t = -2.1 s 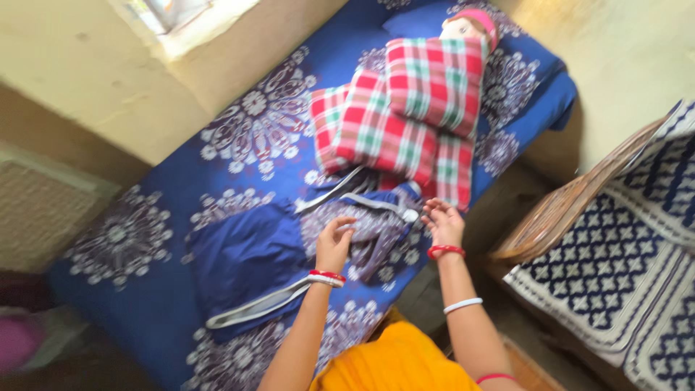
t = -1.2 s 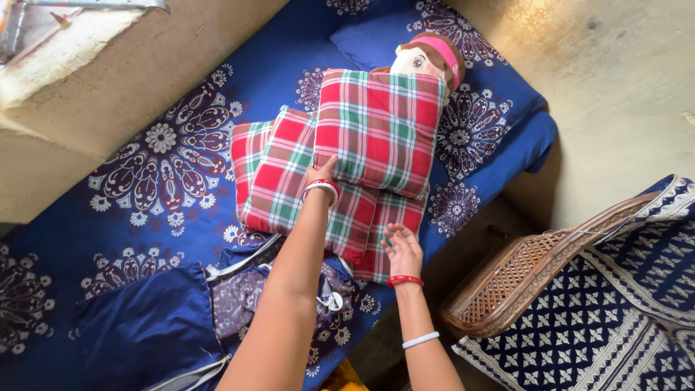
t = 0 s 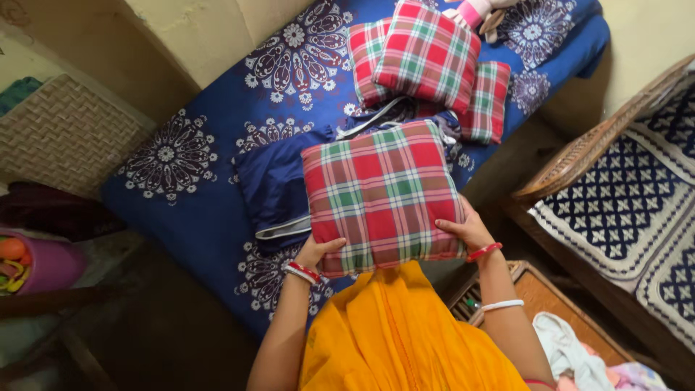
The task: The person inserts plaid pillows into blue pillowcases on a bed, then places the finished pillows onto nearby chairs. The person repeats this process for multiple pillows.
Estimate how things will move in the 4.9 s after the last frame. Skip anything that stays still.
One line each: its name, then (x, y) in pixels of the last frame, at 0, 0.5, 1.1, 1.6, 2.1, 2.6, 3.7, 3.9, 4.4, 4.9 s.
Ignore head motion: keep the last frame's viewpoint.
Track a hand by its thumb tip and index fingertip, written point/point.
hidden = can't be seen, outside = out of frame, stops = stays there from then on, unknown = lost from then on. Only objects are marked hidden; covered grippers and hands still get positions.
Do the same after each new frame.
red plaid pillow: (382, 197) (378, 219) (422, 352) outside (321, 314) (282, 262) (280, 241) (281, 241) (280, 262) (269, 295)
blue and purple zippered pillowcase: (277, 187) (277, 187) (277, 187) (277, 187) (277, 187) (278, 184) (268, 183) (272, 187) (275, 219) (289, 228)
left hand: (342, 241)/(339, 222) (390, 279)/(370, 241) outside/(408, 375) outside (264, 301)/(271, 295) (261, 242)/(265, 237) (242, 227)/(242, 221) (248, 238)/(247, 233) (314, 245)/(313, 225) (341, 261)/(344, 262)
right hand: (436, 223)/(442, 192) (375, 289)/(389, 260) (409, 354)/(419, 330) (401, 380)/(403, 365) (346, 343)/(358, 329) (308, 309)/(319, 297) (316, 278)/(324, 267) (311, 276)/(321, 266) (294, 289)/(303, 279) (297, 299)/(304, 289)

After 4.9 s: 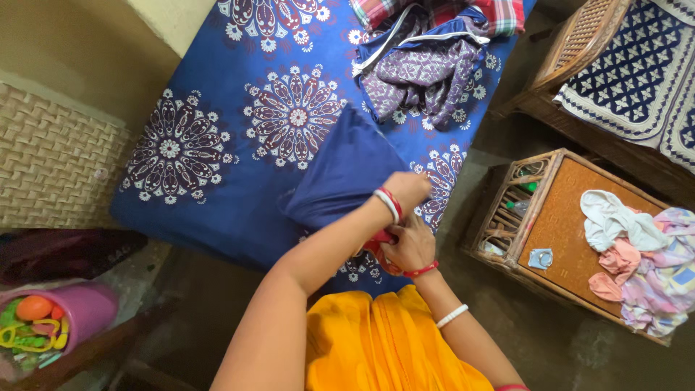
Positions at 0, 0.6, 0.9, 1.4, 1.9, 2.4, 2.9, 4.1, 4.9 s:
red plaid pillow: (382, 245) (385, 236) (391, 241) (353, 235) (352, 195) (364, 165) (390, 169) (365, 241) (354, 247)
blue and purple zippered pillowcase: (347, 174) (377, 158) (380, 163) (358, 192) (356, 207) (365, 182) (379, 188) (366, 187) (371, 188)
left hand: (417, 192)/(419, 192) (338, 210)/(297, 174) (348, 242)/(346, 234) (300, 213)/(303, 198) (311, 183)/(309, 174) (368, 219)/(352, 205) (333, 181)/(317, 172) (324, 256)/(323, 247) (377, 245)/(382, 242)
right hand: (387, 243)/(389, 232) (400, 216)/(409, 213) (401, 211)/(415, 202) (372, 237)/(405, 209) (380, 207)/(385, 176) (371, 188)/(375, 181) (443, 189)/(450, 181) (412, 250)/(413, 242) (423, 241)/(419, 232)

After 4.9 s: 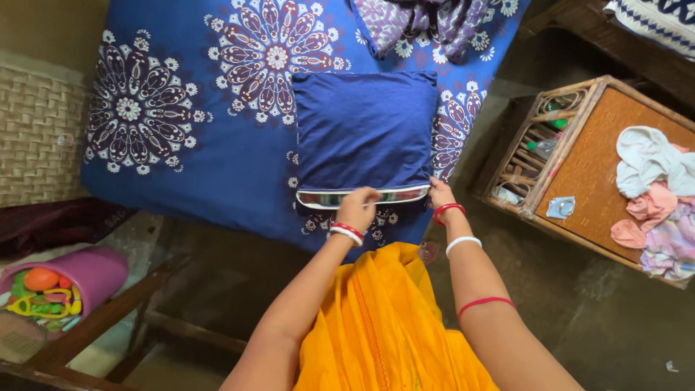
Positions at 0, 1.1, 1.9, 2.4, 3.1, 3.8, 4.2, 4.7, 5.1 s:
red plaid pillow: (350, 199) (337, 202) (331, 194) hidden hidden hidden hidden hidden hidden
blue and purple zippered pillowcase: (365, 135) (359, 141) (356, 131) (352, 132) (353, 131) (404, 165) (453, 188) (587, 249) outside
left hand: (372, 199)/(377, 196) (400, 223)/(401, 205) (400, 192)/(397, 192) (309, 178)/(304, 182) (298, 177)/(283, 172) (320, 147)/(345, 155) (414, 149)/(410, 154) (554, 187)/(541, 202) outside
right hand: (425, 187)/(421, 178) (411, 208)/(412, 205) (402, 197)/(404, 192) (406, 191)/(410, 191) (398, 181)/(399, 187) (479, 228)/(475, 193) (527, 264)/(548, 252) outside outside

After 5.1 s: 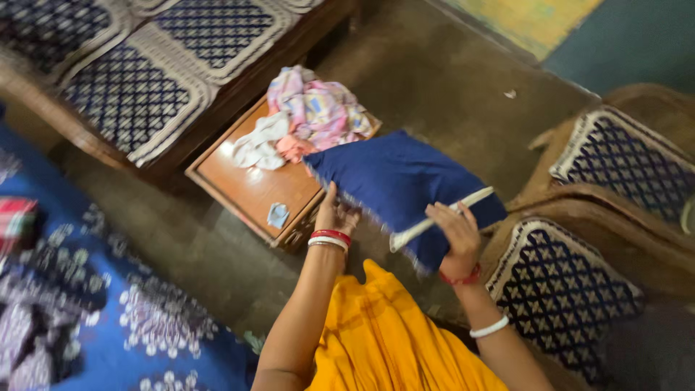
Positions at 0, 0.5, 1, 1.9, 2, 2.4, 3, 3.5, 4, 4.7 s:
blue and purple zippered pillowcase: (408, 195) (455, 150) (541, 154) (660, 183) (676, 204) outside (687, 303) outside (694, 307) (690, 338)
left hand: (334, 185)/(343, 183) (419, 91)/(425, 66) (549, 148)/(564, 131) outside outside outside outside outside outside outside
right hand: (429, 232)/(434, 211) (482, 148)/(495, 148) (566, 172)/(590, 172) (671, 208)/(692, 221) (685, 230)/outside outside outside outside outside (649, 311)/(662, 326)

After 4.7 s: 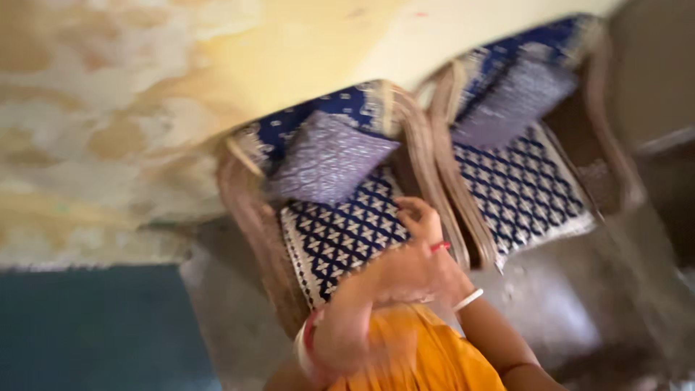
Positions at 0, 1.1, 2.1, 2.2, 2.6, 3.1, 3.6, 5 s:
left hand: (403, 268)/(418, 252) outside outside outside outside outside outside outside
right hand: (398, 214)/(397, 200) outside outside outside outside outside outside outside

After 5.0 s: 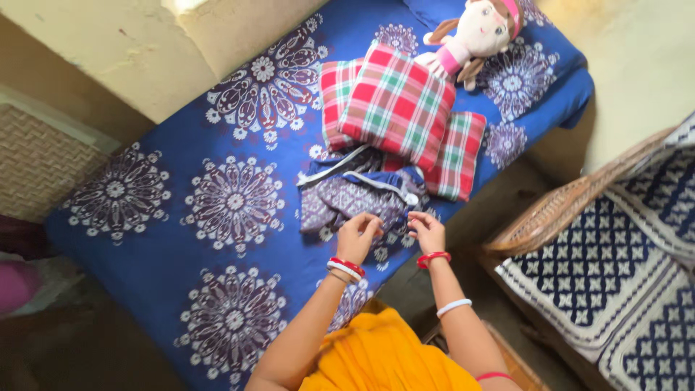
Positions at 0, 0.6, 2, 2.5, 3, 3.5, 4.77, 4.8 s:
blue and purple zippered pillowcase: (380, 202) (367, 197) (343, 261) (399, 264) (387, 224) (365, 233) (231, 235) (232, 236)
left hand: (376, 220)/(380, 223) (380, 206)/(380, 201) (353, 247)/(362, 243) (330, 299)/(335, 281) (281, 238)/(281, 229) (231, 242)/(235, 236) (214, 300)/(206, 290) (217, 302)/(209, 291)
right hand: (413, 219)/(410, 213) (393, 206)/(392, 199) (362, 257)/(363, 246) (495, 219)/(503, 217) (497, 214)/(517, 201) (488, 216)/(489, 210) (319, 246)/(317, 236) (320, 247)/(318, 237)

